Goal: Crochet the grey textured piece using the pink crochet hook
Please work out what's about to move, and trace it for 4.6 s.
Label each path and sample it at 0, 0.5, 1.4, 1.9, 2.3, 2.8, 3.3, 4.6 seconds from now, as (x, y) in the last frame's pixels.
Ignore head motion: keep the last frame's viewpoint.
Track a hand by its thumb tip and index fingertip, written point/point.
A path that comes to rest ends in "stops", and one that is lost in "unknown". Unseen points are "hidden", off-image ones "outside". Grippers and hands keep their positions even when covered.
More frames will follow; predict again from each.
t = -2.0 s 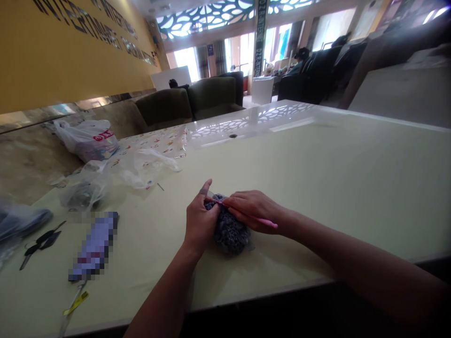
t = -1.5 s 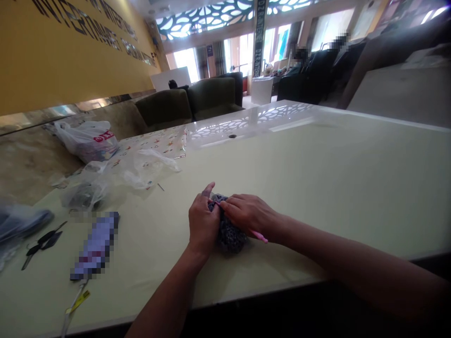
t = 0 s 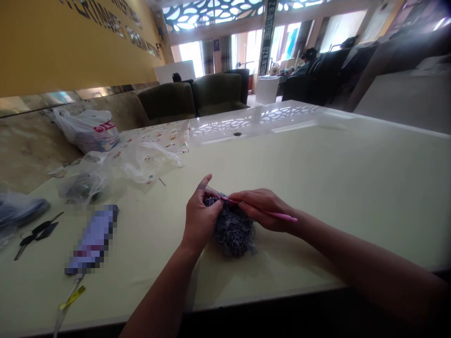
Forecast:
grey textured crochet piece: (233, 229) (232, 228) (229, 228) (232, 231) (233, 232) (234, 241) (225, 235) (235, 236)
pink crochet hook: (259, 208) (256, 212) (247, 212) (248, 225) (252, 229) (258, 220) (266, 210) (262, 202)
left hand: (221, 199)/(220, 191) (218, 200)/(213, 176) (217, 199)/(209, 176) (220, 198)/(217, 178) (229, 198)/(220, 183) (229, 205)/(227, 184) (221, 205)/(223, 184) (228, 202)/(208, 172)
right hand: (241, 205)/(228, 203) (238, 207)/(226, 205) (233, 209)/(225, 206) (229, 208)/(225, 207) (231, 204)/(232, 210) (237, 209)/(239, 210) (245, 208)/(244, 215) (245, 203)/(241, 206)

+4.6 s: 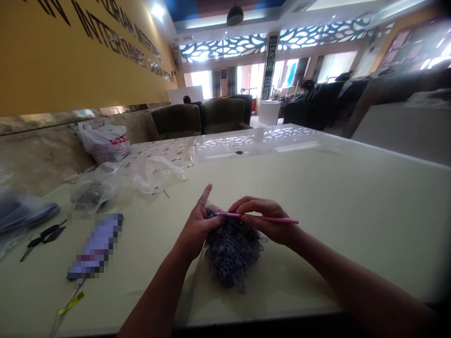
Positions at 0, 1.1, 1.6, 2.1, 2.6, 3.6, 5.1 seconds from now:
grey textured crochet piece: (232, 250) (231, 252) (233, 250) (230, 248) (230, 262) (226, 257) (237, 258)
pink crochet hook: (257, 218) (259, 225) (254, 225) (245, 244) (258, 240) (263, 218) (254, 224)
left hand: (227, 217)/(210, 187) (224, 219)/(208, 186) (222, 219)/(215, 187) (227, 214)/(206, 190) (228, 224)/(226, 198) (224, 228)/(228, 222) (233, 221)/(233, 204)
right hand: (242, 218)/(238, 221) (240, 221)/(236, 227) (238, 222)/(237, 229) (230, 219)/(231, 225) (234, 227)/(236, 227) (244, 220)/(252, 230) (236, 217)/(233, 220)

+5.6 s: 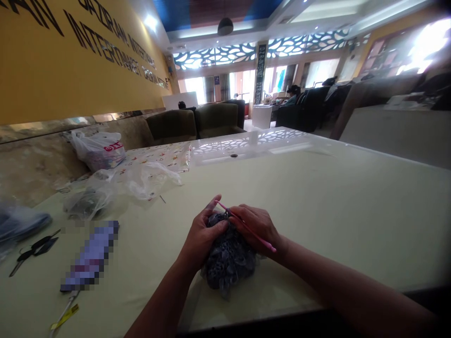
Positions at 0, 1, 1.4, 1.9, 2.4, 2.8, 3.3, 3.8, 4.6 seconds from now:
grey textured crochet piece: (229, 256) (229, 259) (229, 262) (229, 263) (232, 263) (227, 272) (223, 262) (222, 272) (228, 275)
pink crochet hook: (246, 226) (246, 228) (248, 235) (247, 235) (256, 251) (257, 243) (262, 216) (262, 214) (251, 215)
left hand: (229, 221)/(220, 196) (229, 223)/(210, 191) (212, 205)/(210, 193) (228, 220)/(209, 190) (232, 219)/(214, 194) (225, 225)/(225, 197) (219, 225)/(226, 201) (217, 229)/(228, 200) (230, 234)/(236, 208)
right hand: (232, 218)/(229, 218) (229, 221)/(230, 224) (230, 227)/(232, 230) (230, 227)/(234, 231) (230, 221)/(236, 228) (234, 229)/(235, 233) (242, 217)/(245, 228) (243, 213)/(246, 222) (239, 213)/(243, 225)

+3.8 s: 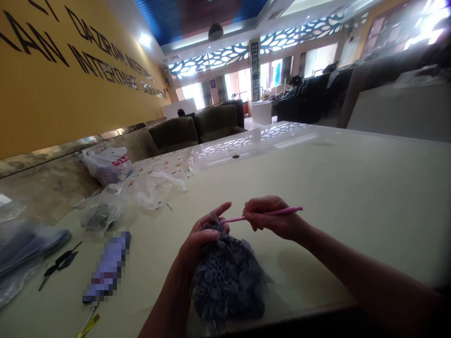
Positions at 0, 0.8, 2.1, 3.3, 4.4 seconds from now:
grey textured crochet piece: (228, 276) (234, 279) (240, 266) (210, 226) (234, 249)
pink crochet hook: (263, 215) (252, 217) (232, 217) (253, 236) (254, 211)
left hand: (220, 234)/(229, 204) (234, 238)/(238, 211) (216, 216)/(217, 237) (222, 217)/(225, 216) (212, 226)/(208, 233)
right hand: (244, 215)/(248, 224) (240, 216)/(246, 228) (226, 242)/(237, 244) (234, 231)/(238, 234) (237, 211)/(227, 206)

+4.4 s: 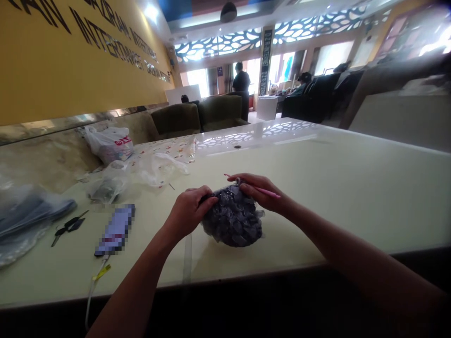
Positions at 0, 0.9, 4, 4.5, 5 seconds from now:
grey textured crochet piece: (233, 216) (222, 239) (253, 192) (243, 204) (239, 210)
pink crochet hook: (254, 186) (265, 211) (269, 173) (262, 179) (261, 188)
left hand: (216, 197)/(211, 204) (196, 222)/(195, 226) unknown
right hand: (239, 185)/(230, 182) (243, 210)/(259, 219) (246, 158)/(258, 172) (247, 167)/(248, 182) (252, 186)/(241, 176)

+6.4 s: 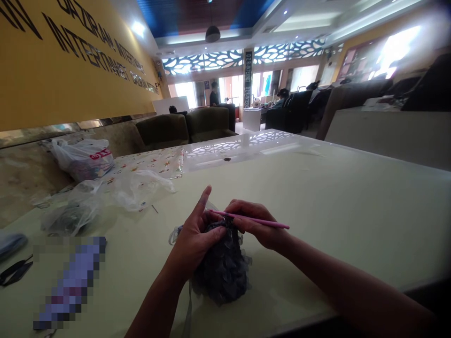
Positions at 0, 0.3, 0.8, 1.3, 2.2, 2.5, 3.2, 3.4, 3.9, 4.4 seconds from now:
grey textured crochet piece: (221, 263) (221, 263) (223, 260) (223, 259) (220, 264) (219, 268) (218, 249) stops
pink crochet hook: (250, 220) (250, 218) (250, 214) (251, 212) (251, 218) (251, 221) (235, 206) (237, 208) (239, 215) (235, 214)
left hand: (226, 225)/(208, 188) (225, 225)/(208, 188) (223, 228)/(210, 190) (219, 225)/(211, 192) (225, 222)/(209, 191) (227, 224)/(210, 193) (217, 216)/(205, 191) (216, 215)/(206, 193) stops
right hand: (234, 221)/(227, 221) (233, 214)/(226, 218) (234, 208)/(229, 217) (234, 207)/(229, 216) (235, 213)/(227, 220) (233, 218)/(224, 225) (226, 219)/(232, 228) (230, 221)/(237, 232) (229, 235)/(230, 248) (229, 229)/(234, 236)

